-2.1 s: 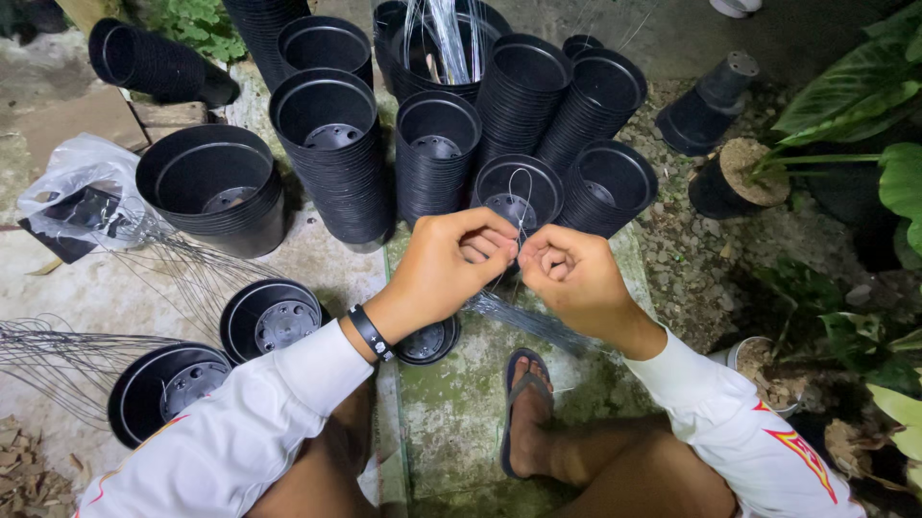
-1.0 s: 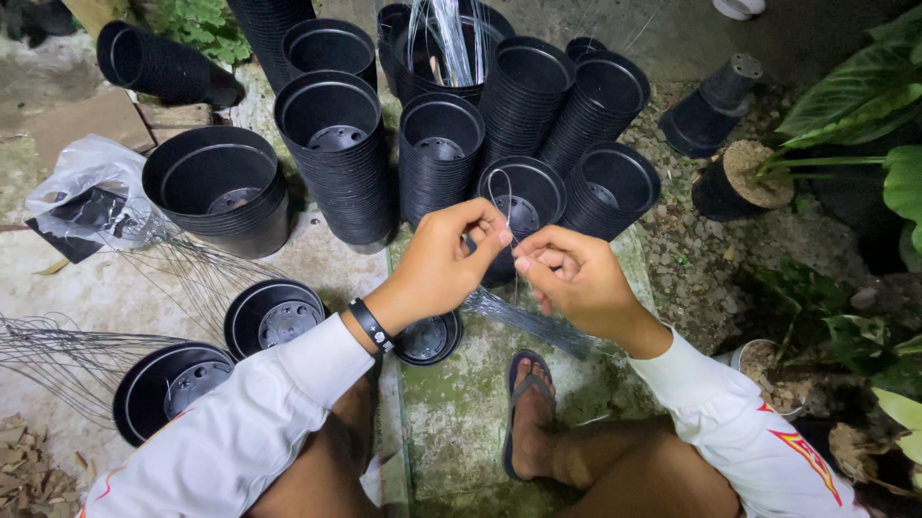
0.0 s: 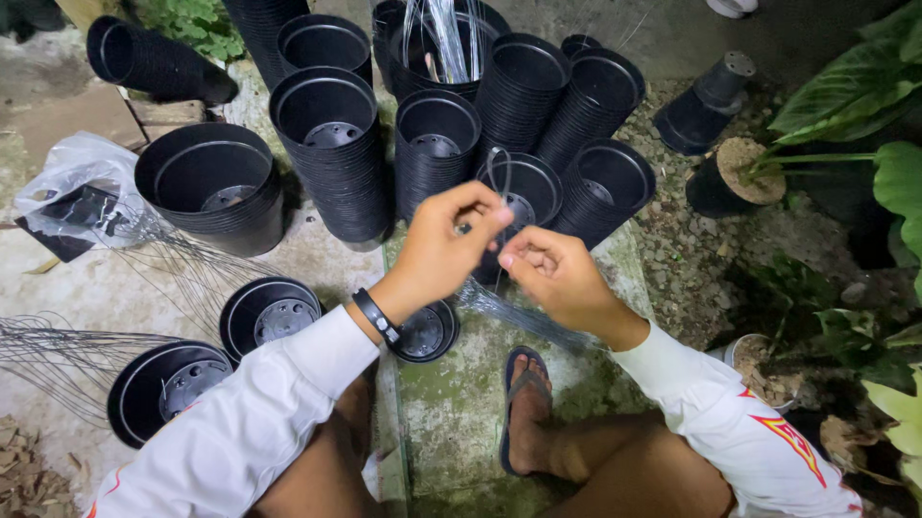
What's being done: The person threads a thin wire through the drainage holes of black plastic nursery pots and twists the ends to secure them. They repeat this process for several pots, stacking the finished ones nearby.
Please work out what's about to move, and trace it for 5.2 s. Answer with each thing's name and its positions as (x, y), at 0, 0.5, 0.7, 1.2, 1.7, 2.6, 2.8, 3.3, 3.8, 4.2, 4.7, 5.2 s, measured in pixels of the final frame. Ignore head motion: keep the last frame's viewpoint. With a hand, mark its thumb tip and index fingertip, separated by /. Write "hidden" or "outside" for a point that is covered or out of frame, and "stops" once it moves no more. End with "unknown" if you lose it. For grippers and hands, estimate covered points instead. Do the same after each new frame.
three-legged wire hanger: (501, 237) (439, 192) (476, 211) (529, 234) (563, 248) (582, 213) (571, 213) (575, 220) (575, 246) (560, 239) (564, 228) (553, 225)
left hand: (508, 217)/(506, 219) (380, 141)/(385, 149) (442, 184)/(447, 179) (517, 242)/(517, 237) (458, 270)/(468, 279) (419, 221)/(441, 223) (424, 199)/(440, 210) (429, 210)/(452, 222) (437, 302)/(434, 302) (419, 285)/(409, 273) (421, 284)/(432, 265) (444, 368)/(433, 341)
right hand: (504, 260)/(505, 265) (526, 281)/(510, 268) (521, 266)/(513, 236) (539, 224)/(542, 229) (609, 215)/(612, 232) (657, 198)/(649, 212) (651, 197)/(643, 213) (645, 200)/(638, 215) (624, 214)/(625, 231) (610, 220)/(613, 239) (625, 203)/(630, 214) (608, 203)/(614, 217)

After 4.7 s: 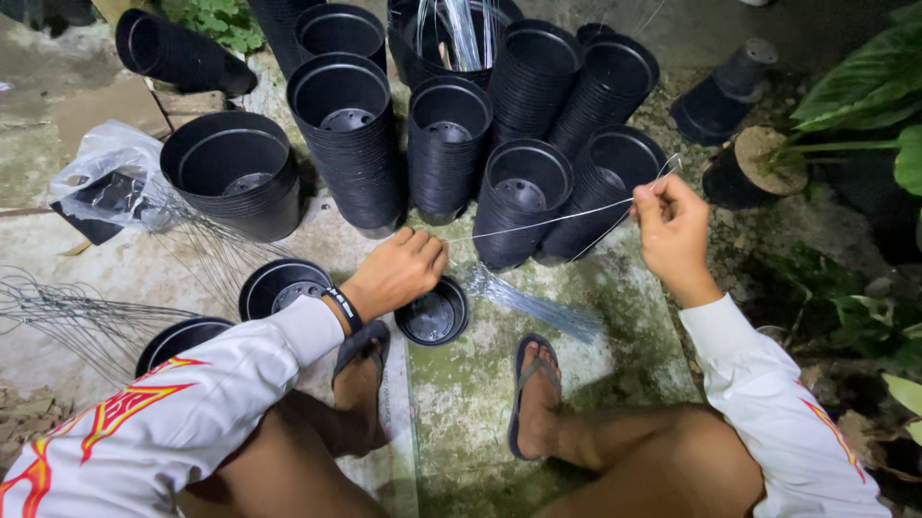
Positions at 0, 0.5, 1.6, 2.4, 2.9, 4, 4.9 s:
three-legged wire hanger: (576, 216) (565, 212) (607, 127) (652, 112) (660, 126) (625, 174) (685, 219)
black plastic nursery pot: (431, 311) (432, 306) (472, 293) (526, 363) stops
left hand: (432, 268)/(444, 249) (455, 356)/(444, 329) (473, 332)/(470, 331) (483, 436)/(495, 427) (485, 440)/(500, 431) (383, 278)/(390, 258) (427, 307)/(433, 310)
right hand: (638, 191)/(643, 202) (621, 190)/(626, 204) (709, 97)/(713, 130) (862, 57)/(849, 69) (856, 64)/(834, 80) (800, 96)/(809, 102) (899, 191)/(811, 130)

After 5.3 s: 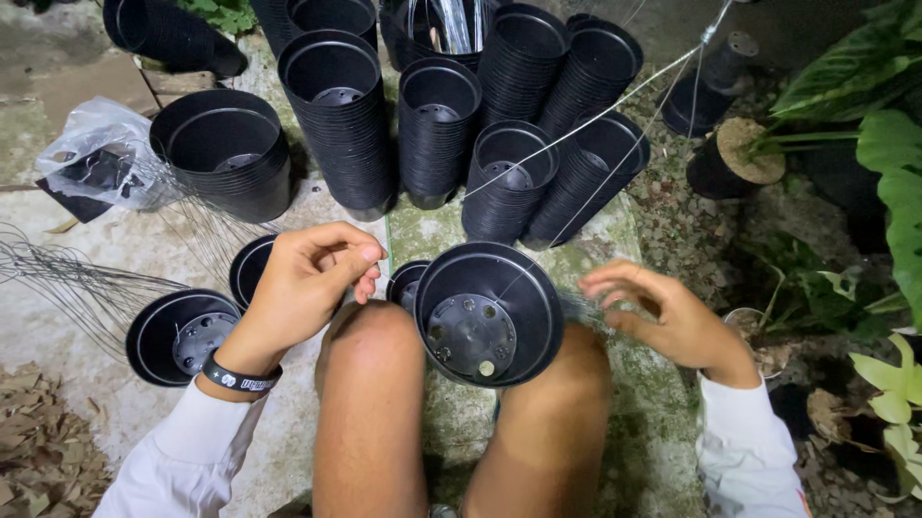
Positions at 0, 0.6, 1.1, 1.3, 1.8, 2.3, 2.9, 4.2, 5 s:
three-legged wire hanger: (583, 129) (549, 140) (534, 138) (534, 140) (525, 132) (541, 138) (534, 138) (537, 141) (511, 129)
right hand: (604, 316)/(586, 282) (596, 311)/(591, 307) (588, 311)/(588, 309) (586, 311)/(586, 309) (588, 309)/(585, 305) (575, 310)/(566, 311) (571, 306)/(562, 301) (576, 295)/(572, 280) (564, 297)/(564, 281)

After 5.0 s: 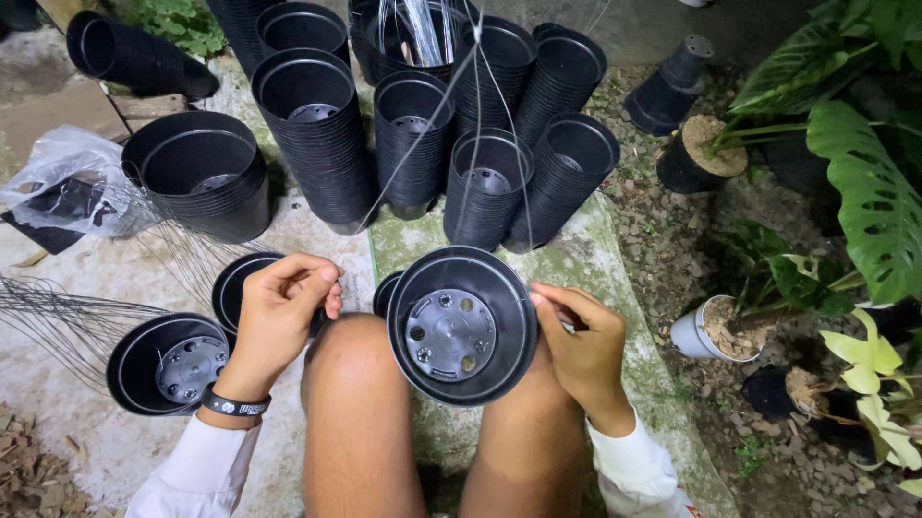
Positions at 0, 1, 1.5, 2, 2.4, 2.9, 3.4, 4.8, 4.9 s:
three-legged wire hanger: (473, 141) (477, 139) (479, 141) (478, 143) (479, 156) (468, 146) (385, 134) (464, 143) (462, 140)
black plastic nursery pot: (462, 325) (462, 325) (465, 334) (460, 338) (458, 338) (450, 315) (427, 293) (461, 292) (460, 292)
left hand: (332, 273)/(340, 273) (330, 274)/(338, 274) (330, 275)/(338, 275) (328, 276)/(336, 276) (324, 276)/(333, 276) (331, 309)/(338, 299) (352, 305)/(348, 293) (395, 309)/(386, 298) (394, 309)/(385, 299)
right hand: (536, 299)/(535, 284) (536, 286)/(536, 283) (517, 321)/(535, 287) (512, 313)/(529, 296) (520, 306)/(534, 283) (448, 339)/(472, 309) (433, 311)/(428, 289) (445, 326)/(441, 307) (444, 328)/(440, 309)

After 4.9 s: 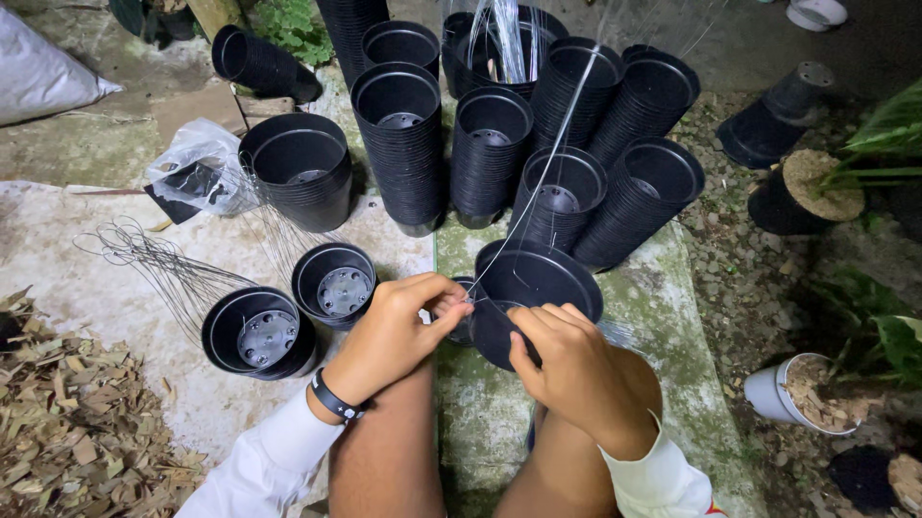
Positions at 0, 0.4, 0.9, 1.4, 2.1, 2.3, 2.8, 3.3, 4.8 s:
three-legged wire hanger: (555, 151) (548, 158) (489, 146) (515, 138) (519, 137) (531, 146) (520, 155) (508, 164) (484, 170)
black plastic nursery pot: (533, 302) (537, 301) (533, 293) (535, 293) (531, 295) (527, 305) (515, 314) (508, 327) (509, 327)
left hand: (466, 309)/(458, 298) (462, 311)/(458, 303) (462, 309)/(458, 303) (463, 296)/(456, 296) (467, 312)/(470, 291) (466, 313)/(471, 294) (478, 339)/(475, 314) (483, 363)/(483, 345) (484, 364)/(475, 347)
right hand: (512, 335)/(510, 316) (509, 340)/(505, 317) (504, 339)/(501, 318) (497, 341)/(495, 322) (516, 329)/(513, 311) (515, 338)/(511, 319) (512, 357)/(509, 341) (528, 373)/(524, 355) (504, 370)/(512, 359)

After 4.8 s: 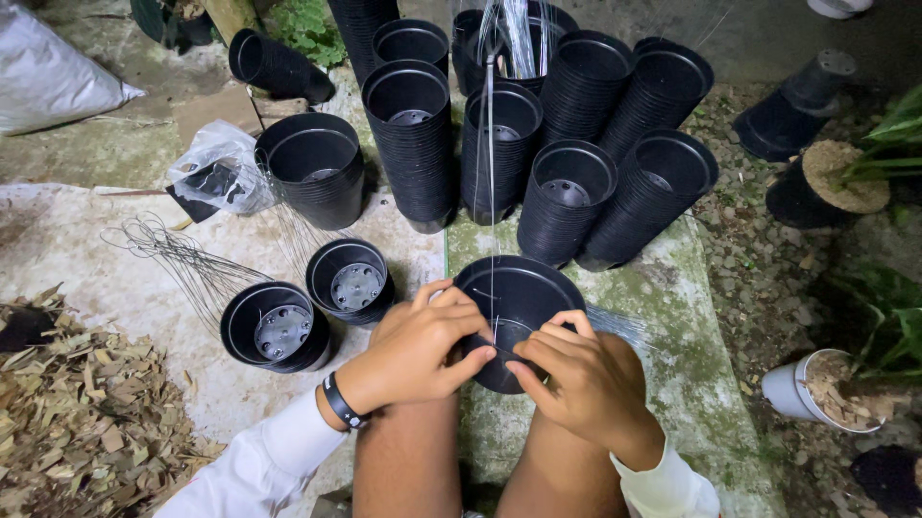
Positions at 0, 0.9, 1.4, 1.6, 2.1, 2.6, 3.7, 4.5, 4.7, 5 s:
three-legged wire hanger: (491, 165) (539, 177) (530, 171) (521, 173) (522, 170) (523, 172) (518, 169) (514, 164) (499, 171) (511, 167)
left hand: (492, 358)/(482, 341) (496, 361)/(494, 354) (496, 356)/(494, 346) (500, 348)/(494, 336) (495, 345)/(493, 336) (498, 340)/(498, 329) (492, 347)/(495, 339) (490, 357)/(497, 349) stops
right hand: (511, 364)/(519, 353) (516, 368)/(527, 354) (510, 312)/(513, 317) (510, 310)/(512, 315) (509, 298)/(509, 305) (513, 288)/(513, 298) (510, 283)/(512, 293) (511, 237)/(495, 265) (506, 221)/(508, 260) (520, 216)/(517, 258)

